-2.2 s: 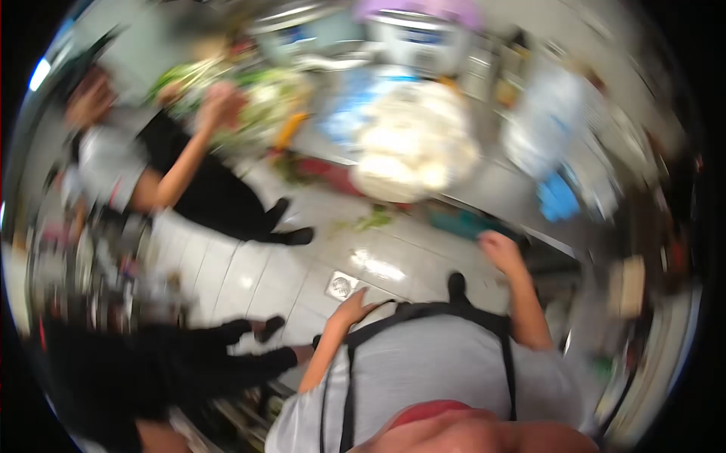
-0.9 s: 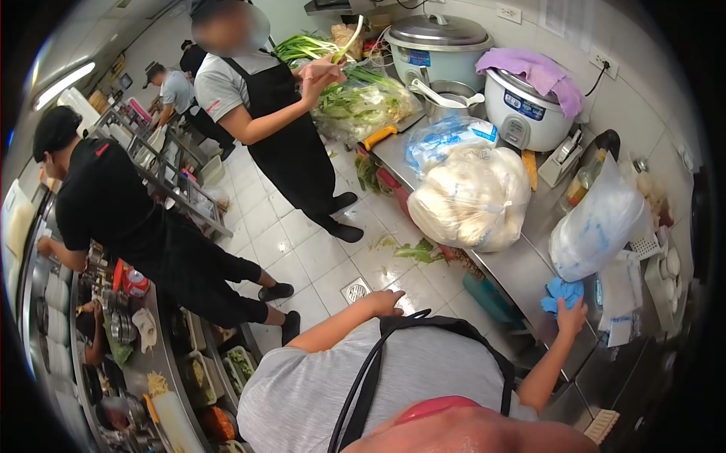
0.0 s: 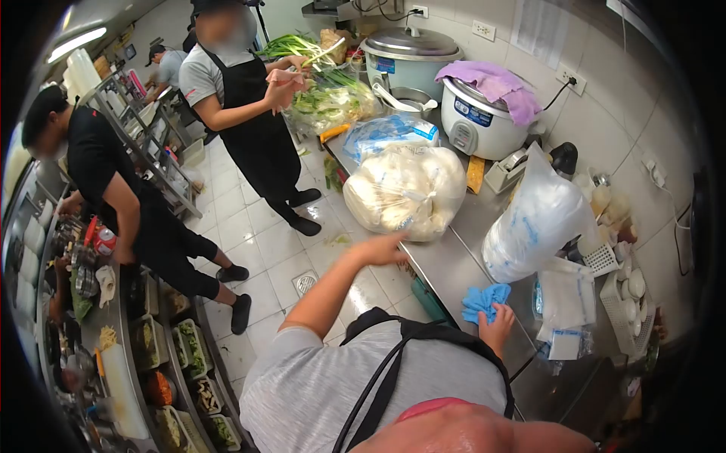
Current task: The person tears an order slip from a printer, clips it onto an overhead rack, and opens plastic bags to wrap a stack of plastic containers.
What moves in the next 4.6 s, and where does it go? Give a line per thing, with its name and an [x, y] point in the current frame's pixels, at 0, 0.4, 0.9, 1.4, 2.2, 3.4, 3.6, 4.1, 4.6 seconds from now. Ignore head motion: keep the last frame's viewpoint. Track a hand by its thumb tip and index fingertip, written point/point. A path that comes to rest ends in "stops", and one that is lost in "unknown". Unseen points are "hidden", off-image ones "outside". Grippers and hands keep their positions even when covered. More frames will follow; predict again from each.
clear plastic bag: [566, 294] [566, 294] [566, 294] [566, 294] [566, 294] [566, 294] [566, 294] [573, 308] [563, 317]
blue cloth: [484, 302] [488, 303] [504, 302] [495, 303] [499, 311] [491, 310] stops
left hand: [408, 259]/[406, 234] [261, 216]/[171, 193] [484, 311]/[498, 287] [473, 311]/[482, 288] [469, 318]/[480, 297] [497, 297]/[497, 295] stops
right hand: [483, 315]/[495, 306] [488, 317]/[500, 308] [537, 350]/[554, 342] [548, 347]/[560, 340] [530, 360]/[534, 355] [539, 301]/[544, 297] [536, 295]/[548, 293] [554, 317]/[556, 314] [534, 325]/[537, 323]

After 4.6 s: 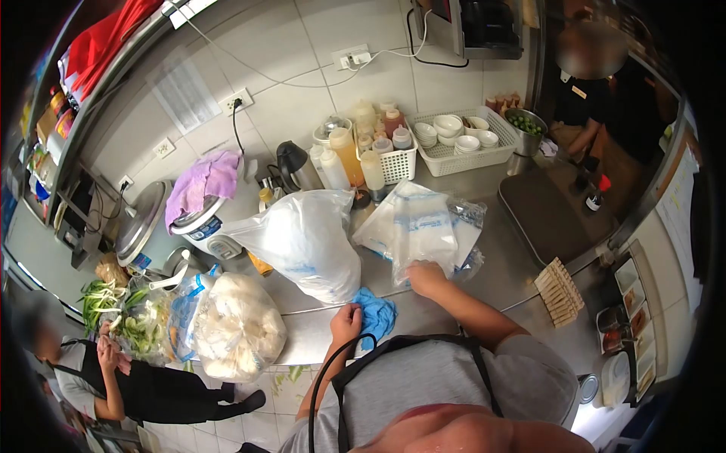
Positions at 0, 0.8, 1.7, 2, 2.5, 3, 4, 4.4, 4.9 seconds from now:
clear plastic bag: [423, 240] [421, 253] [363, 319] [322, 377] outside outside outside outside outside
left hand: [359, 310]/[357, 306] [415, 273]/[416, 261] [377, 307]/[366, 287] [339, 370]/[335, 352] [303, 426]/[302, 412] outside outside outside outside
right hand: [410, 280]/[411, 275] [410, 294]/[412, 292] [426, 295]/[424, 297] [394, 373]/[379, 372] [335, 432]/[329, 429] outside outside outside outside

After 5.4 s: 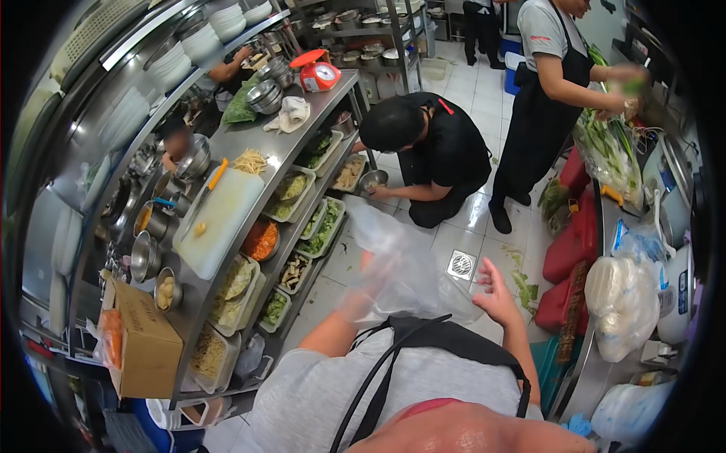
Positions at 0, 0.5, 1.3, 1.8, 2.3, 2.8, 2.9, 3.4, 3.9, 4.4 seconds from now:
clear plastic bag: [403, 266] [421, 283] [424, 291] [422, 269] [445, 264] [472, 272] [477, 280] [469, 261] [447, 260] [463, 266]
left hand: [395, 254]/[399, 247] [411, 282]/[416, 270] [407, 281]/[411, 276] [373, 248]/[375, 248] [446, 316]/[443, 313] [458, 310]/[459, 308] [463, 309]/[467, 305] [465, 302]/[470, 285] [428, 264]/[429, 261] [433, 278]/[446, 268]
right hand: [470, 300]/[482, 266] [468, 289]/[464, 292] [474, 288]/[476, 285] [498, 287]/[496, 293] [464, 306]/[466, 314] [458, 303]/[461, 312] [457, 301]/[460, 310] [464, 283]/[455, 283] [463, 292]/[462, 299] [489, 269]/[483, 272]

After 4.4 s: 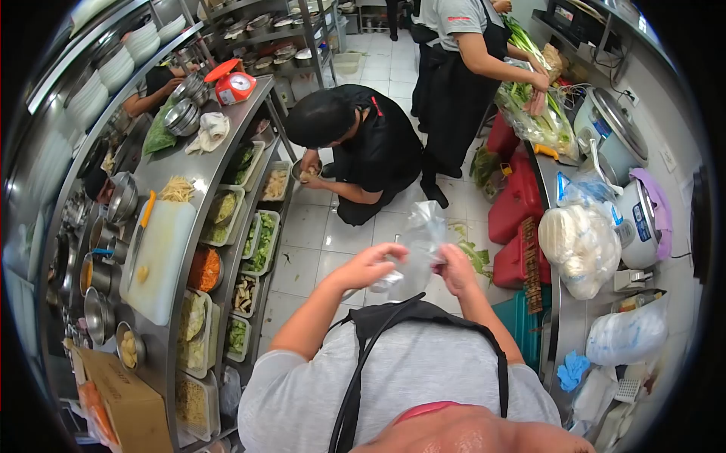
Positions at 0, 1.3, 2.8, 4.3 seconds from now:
clear plastic bag: [417, 249] [424, 271] [464, 280] [566, 296]
left hand: [391, 268]/[401, 255] [404, 279]/[400, 276] [408, 247]/[416, 256] [557, 260]/[567, 260]
right hand: [443, 246]/[437, 250] [448, 255]/[459, 236] [504, 250]/[497, 252] [596, 325]/[594, 312]

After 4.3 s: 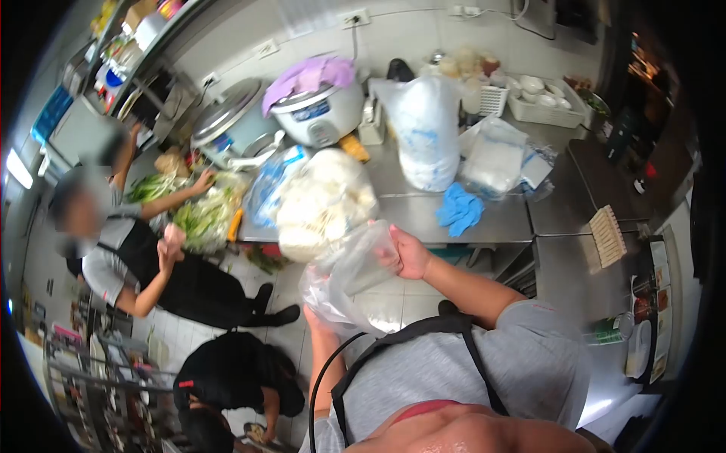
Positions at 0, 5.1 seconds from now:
clear plastic bag: [349, 277] [419, 200]
left hand: [310, 287]/[313, 269] [398, 181]/[404, 175]
right hand: [391, 224]/[373, 233] [417, 100]/[408, 78]

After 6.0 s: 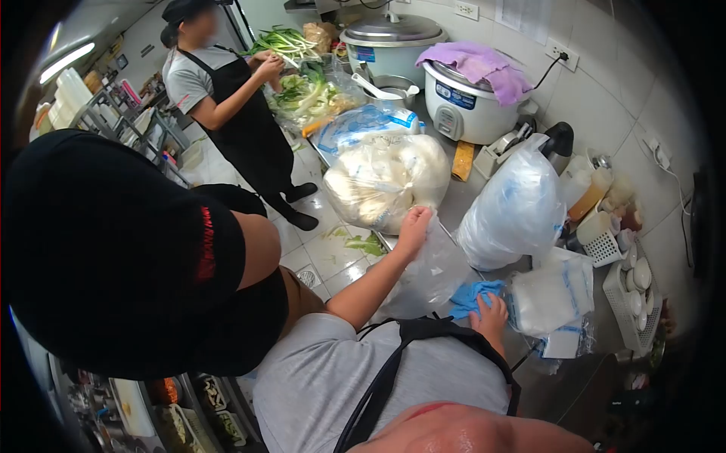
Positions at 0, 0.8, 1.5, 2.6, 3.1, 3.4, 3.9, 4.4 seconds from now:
clear plastic bag: [429, 272] [444, 284] [464, 270] [466, 256] [441, 277] [439, 274] [515, 297] [552, 114]
blue cloth: [474, 298] [487, 314] stops
left hand: [428, 211]/[431, 213] [480, 255]/[482, 243] [460, 213]/[458, 206] [487, 247]/[479, 256] [483, 285]/[491, 266] [475, 316]/[476, 287] [499, 267]/[488, 280] [550, 86]/[568, 99]
right hand: [472, 315]/[483, 297] [471, 283]/[467, 275] [495, 265]/[493, 273] [485, 284]/[504, 262] [472, 293]/[479, 288] [475, 304]/[479, 301] [581, 276]/[572, 273] [588, 182]/[578, 178]

